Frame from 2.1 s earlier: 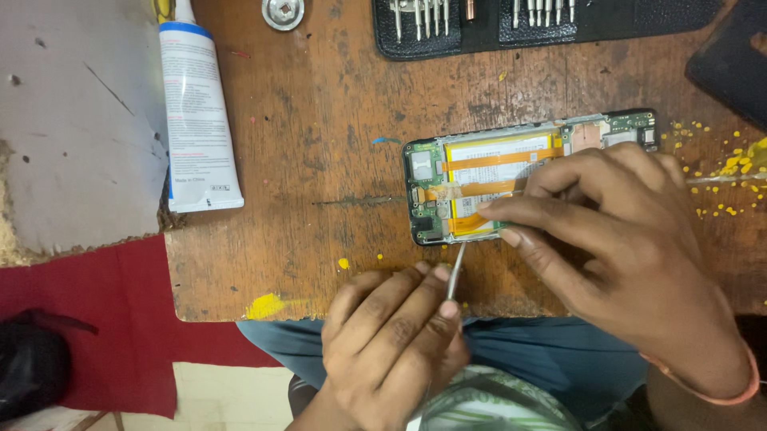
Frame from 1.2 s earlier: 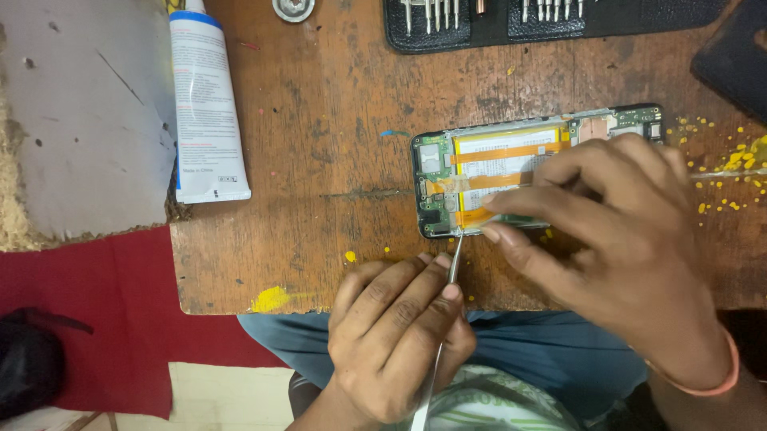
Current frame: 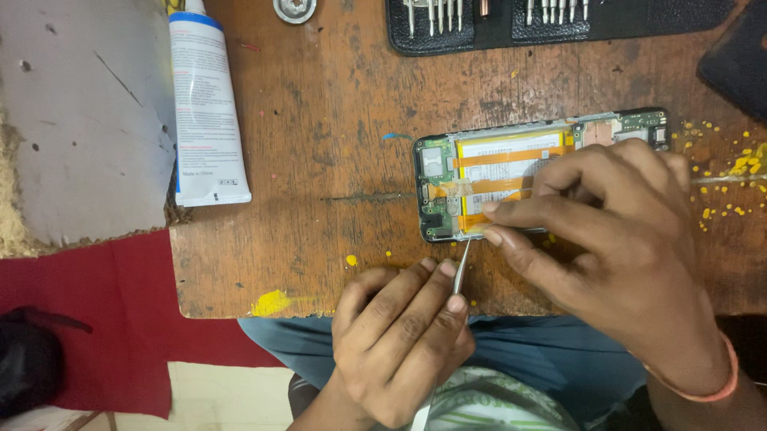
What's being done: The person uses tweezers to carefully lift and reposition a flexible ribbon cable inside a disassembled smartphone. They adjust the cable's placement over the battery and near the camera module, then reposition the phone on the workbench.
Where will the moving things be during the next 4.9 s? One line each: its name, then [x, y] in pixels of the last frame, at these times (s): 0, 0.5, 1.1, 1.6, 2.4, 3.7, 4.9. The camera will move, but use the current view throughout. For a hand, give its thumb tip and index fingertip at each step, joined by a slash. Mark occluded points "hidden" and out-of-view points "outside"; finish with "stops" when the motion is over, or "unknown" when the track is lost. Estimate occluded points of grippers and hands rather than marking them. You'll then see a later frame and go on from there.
metal tweezers: [447, 329] [448, 330] [435, 330] [437, 330] [415, 328] [396, 328] [395, 327]
left hand: [457, 296]/[452, 294] [462, 299]/[460, 289] [454, 315]/[456, 294] [456, 314]/[458, 288] [441, 316]/[456, 274] [422, 310]/[441, 278] [424, 311]/[444, 278]

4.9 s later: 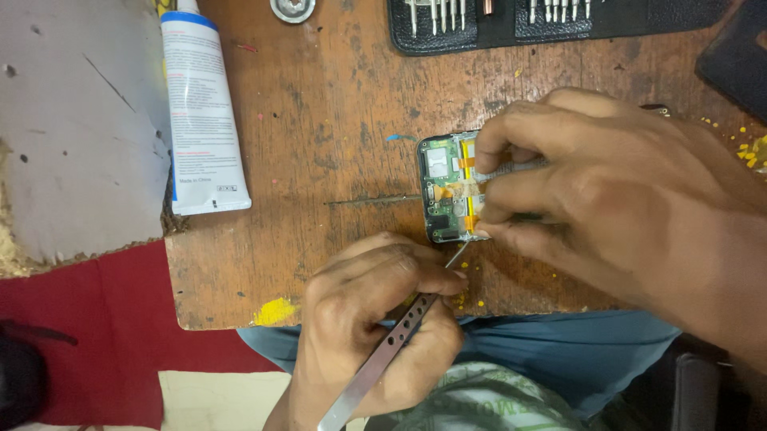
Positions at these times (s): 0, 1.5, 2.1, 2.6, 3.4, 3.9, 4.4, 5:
metal tweezers: [401, 330] [446, 278] [447, 276] [443, 276] [433, 283] [428, 288] [532, 320] [535, 293]
disassembled smartphone: [545, 174] [544, 174] [542, 173] [535, 173] [530, 176] [525, 173] [507, 175] [506, 175]
left hand: [430, 314]/[449, 280] [443, 270]/[466, 215] [449, 268]/[466, 215] [448, 272]/[462, 219] [440, 270]/[460, 223] [441, 261]/[455, 225] [552, 306]/[562, 301] [545, 302]/[560, 279]
right hand: [498, 242]/[498, 213] [510, 239]/[504, 206] [516, 235]/[483, 177] [534, 236]/[496, 171] [579, 216]/[568, 148] [597, 233]/[639, 200] [589, 244]/[632, 210] [589, 241]/[628, 204]

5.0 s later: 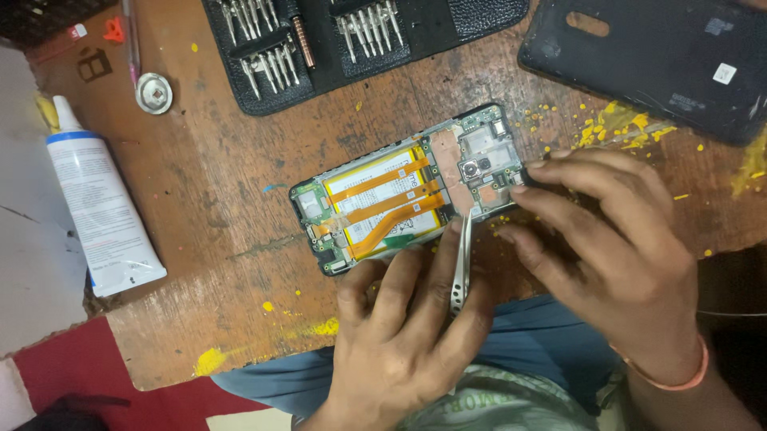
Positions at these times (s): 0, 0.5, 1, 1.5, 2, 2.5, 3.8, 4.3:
metal tweezers: [459, 293] [461, 290] [458, 289] [472, 321] [486, 318] [491, 315] stops
left hand: [471, 299]/[477, 275] [474, 302]/[478, 280] [490, 312]/[487, 274] [487, 314]/[471, 289] [489, 279]/[482, 281] [497, 285]/[485, 284] [505, 288]/[491, 274] [508, 289]/[489, 274]
right hand: [505, 231]/[523, 191] [507, 232]/[518, 200] [525, 224]/[521, 200] [517, 222]/[522, 203] [517, 220]/[521, 201] [518, 225]/[525, 207] [505, 221]/[518, 199] [508, 223]/[518, 202]

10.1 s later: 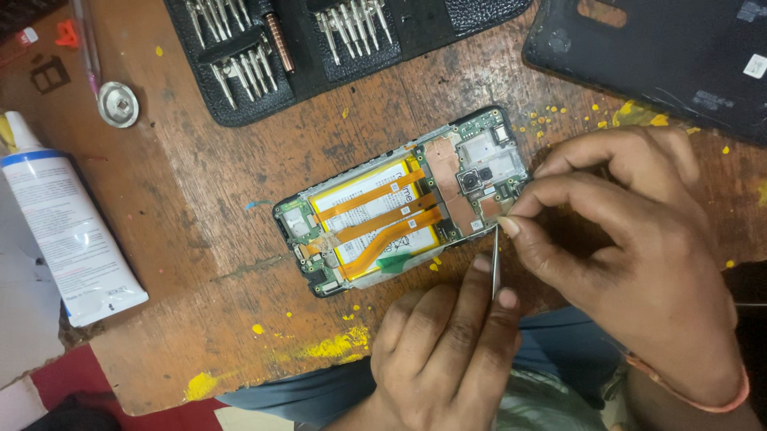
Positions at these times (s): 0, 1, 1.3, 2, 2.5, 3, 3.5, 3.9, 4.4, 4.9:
metal tweezers: [495, 323] [494, 323] [494, 323] [493, 323] [493, 323] [493, 326] [492, 322] [493, 323] [379, 258] [439, 209]
left hand: [517, 310]/[500, 287] [515, 305]/[499, 284] [512, 310]/[497, 290] [508, 303]/[498, 288] [510, 303]/[501, 286] [509, 302]/[500, 285] [506, 300]/[499, 285] [508, 310]/[495, 294] [428, 269]/[439, 211] [459, 221]/[470, 208]

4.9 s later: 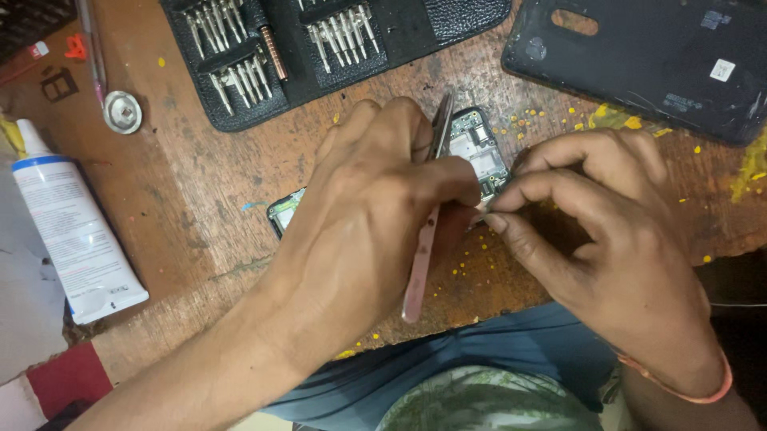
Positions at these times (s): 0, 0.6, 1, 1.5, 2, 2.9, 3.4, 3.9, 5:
metal tweezers: [429, 210] [433, 190] [436, 184] [446, 182] [434, 181] [434, 181] [454, 183] hidden hidden
disassembled smartphone: [391, 198] [389, 193] [389, 190] [389, 190] [389, 189] [389, 190] [392, 186] [410, 162] [463, 93]
left hand: [449, 221]/[459, 208] [457, 220]/[458, 204] [464, 218]/[455, 199] [444, 205]/[442, 206] [468, 218]/[459, 193] [467, 215]/[458, 200] [454, 204]/[458, 196] [470, 166]/[473, 136] [533, 101]/[523, 67]
right hand: [495, 222]/[509, 206] [490, 223]/[507, 206] [486, 212]/[505, 197] [494, 212]/[507, 198] [493, 214]/[507, 198] [490, 210]/[504, 196] [499, 209]/[512, 195] [516, 182]/[525, 164] [528, 99]/[541, 81]

